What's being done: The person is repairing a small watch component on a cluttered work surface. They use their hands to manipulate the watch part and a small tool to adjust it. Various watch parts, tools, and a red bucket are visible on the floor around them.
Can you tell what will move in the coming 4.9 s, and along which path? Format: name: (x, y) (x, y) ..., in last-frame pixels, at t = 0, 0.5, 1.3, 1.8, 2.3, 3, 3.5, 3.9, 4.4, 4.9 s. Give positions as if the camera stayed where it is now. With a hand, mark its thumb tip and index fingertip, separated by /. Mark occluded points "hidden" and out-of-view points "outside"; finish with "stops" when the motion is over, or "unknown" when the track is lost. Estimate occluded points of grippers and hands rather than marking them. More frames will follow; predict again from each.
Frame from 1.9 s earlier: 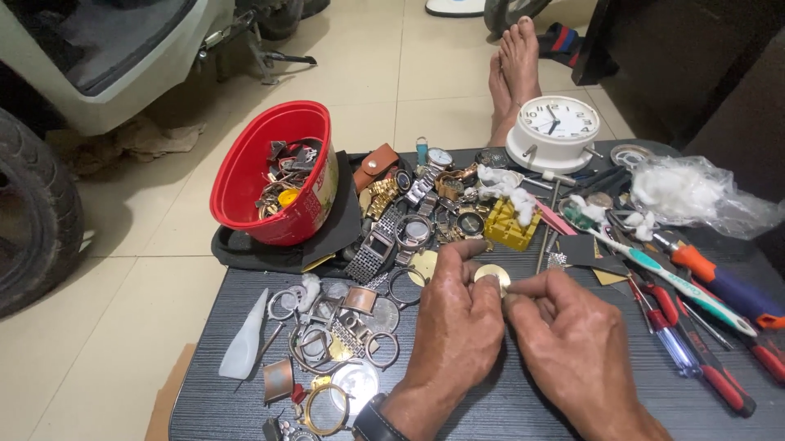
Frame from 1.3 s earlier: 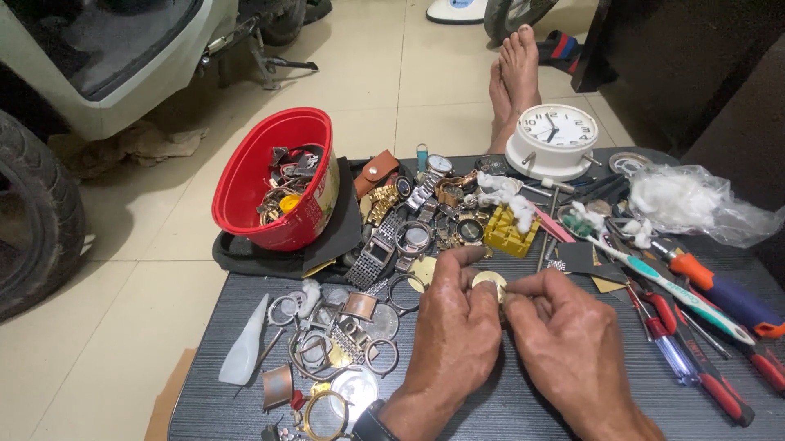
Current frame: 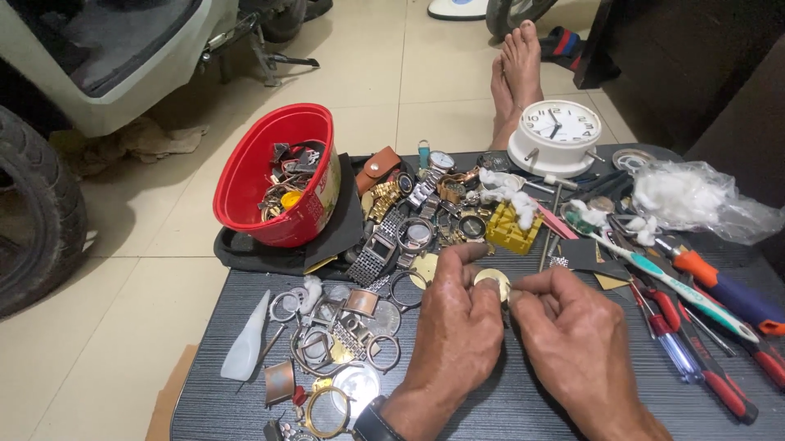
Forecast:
left hand: (484, 283)/(483, 248) (486, 285)/(483, 248) (486, 283)/(487, 248) (485, 287)/(486, 249) (486, 286)/(487, 249) (496, 280)/(496, 256) (495, 285)/(496, 264) (494, 284)/(487, 250) stops

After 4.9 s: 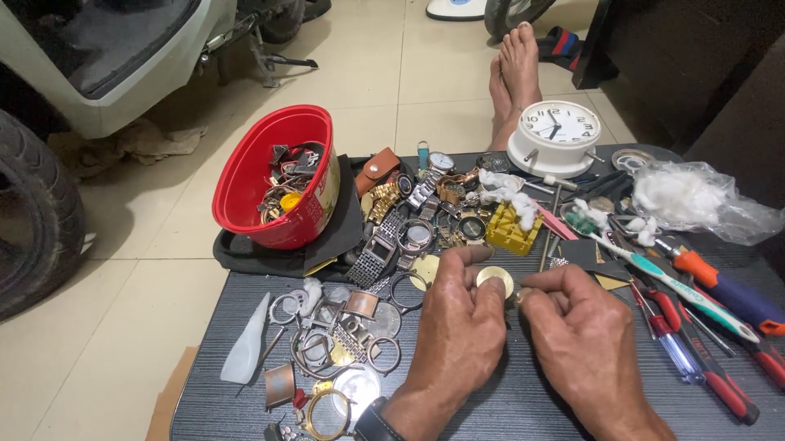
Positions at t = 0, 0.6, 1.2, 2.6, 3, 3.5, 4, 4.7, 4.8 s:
left hand: (492, 285)/(488, 252) (494, 288)/(490, 253) (489, 287)/(488, 251) (489, 287)/(490, 252) (487, 286)/(488, 251) (485, 286)/(487, 249) (487, 287)/(488, 251) (496, 284)/(504, 259) (497, 284)/(505, 259)
right hand: (530, 299)/(527, 295) (523, 299)/(518, 299) (524, 308)/(518, 304) (521, 301)/(516, 301) (525, 310)/(519, 307) (523, 310)/(515, 308) (522, 304)/(516, 304) (523, 294)/(523, 291) (522, 294)/(522, 293)

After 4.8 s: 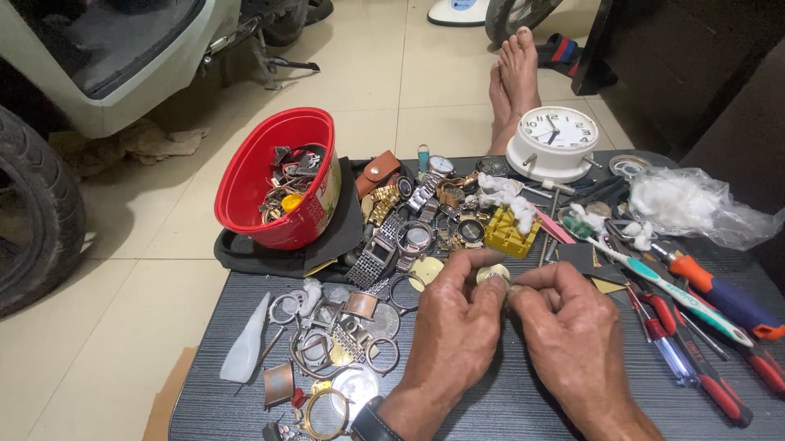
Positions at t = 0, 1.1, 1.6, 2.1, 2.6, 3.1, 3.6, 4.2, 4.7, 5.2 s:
left hand: (496, 286)/(504, 261) (487, 287)/(484, 252) (486, 286)/(480, 249) (485, 284)/(481, 249) (485, 287)/(484, 252) (482, 288)/(484, 252) (484, 288)/(483, 252) (483, 290)/(483, 251) (493, 281)/(492, 258) (485, 286)/(482, 250)

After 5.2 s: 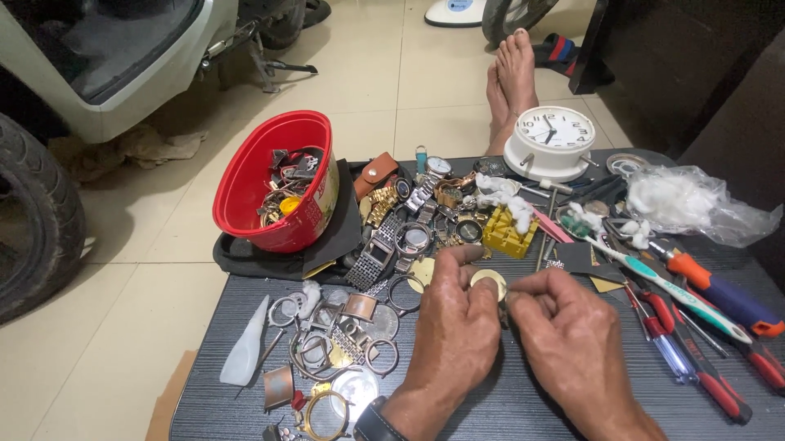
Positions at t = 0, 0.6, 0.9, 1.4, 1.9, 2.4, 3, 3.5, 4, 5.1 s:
left hand: (484, 287)/(481, 250) (481, 287)/(483, 254) (478, 288)/(482, 253) (488, 282)/(493, 262) (480, 283)/(481, 251) stops

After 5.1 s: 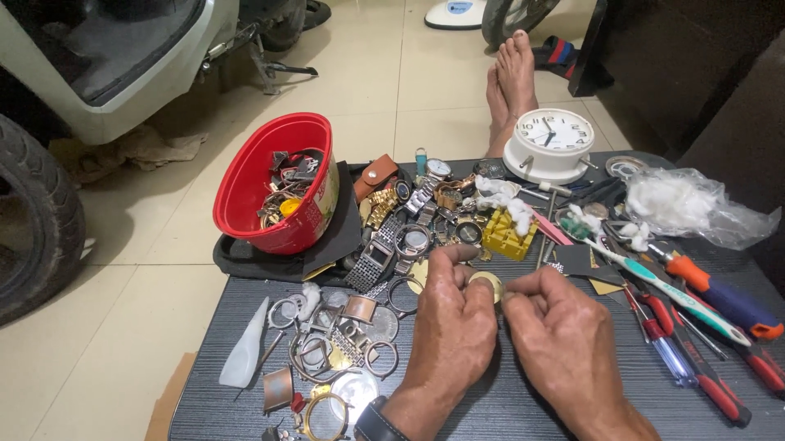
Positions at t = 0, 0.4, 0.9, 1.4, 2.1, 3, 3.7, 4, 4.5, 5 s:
round gold watch dial: (486, 287) (486, 284) (483, 269) (483, 269) (489, 279) (491, 281) (492, 278) (489, 282) stops
left hand: (477, 285)/(473, 250) (478, 285)/(482, 254) (492, 278)/(486, 258) (483, 277)/(486, 255) (487, 286)/(492, 265) (488, 287)/(492, 267) (488, 287)/(501, 267) (487, 288)/(498, 266) (482, 287)/(477, 248) (482, 288)/(478, 247)
right hand: (514, 308)/(506, 305) (513, 293)/(509, 291) (507, 292)/(506, 287) (517, 294)/(514, 293) (514, 297)/(509, 295) (519, 296)/(513, 296) (518, 299)/(513, 297) (518, 298)/(514, 297) (515, 301)/(510, 300) (514, 302)/(508, 303)

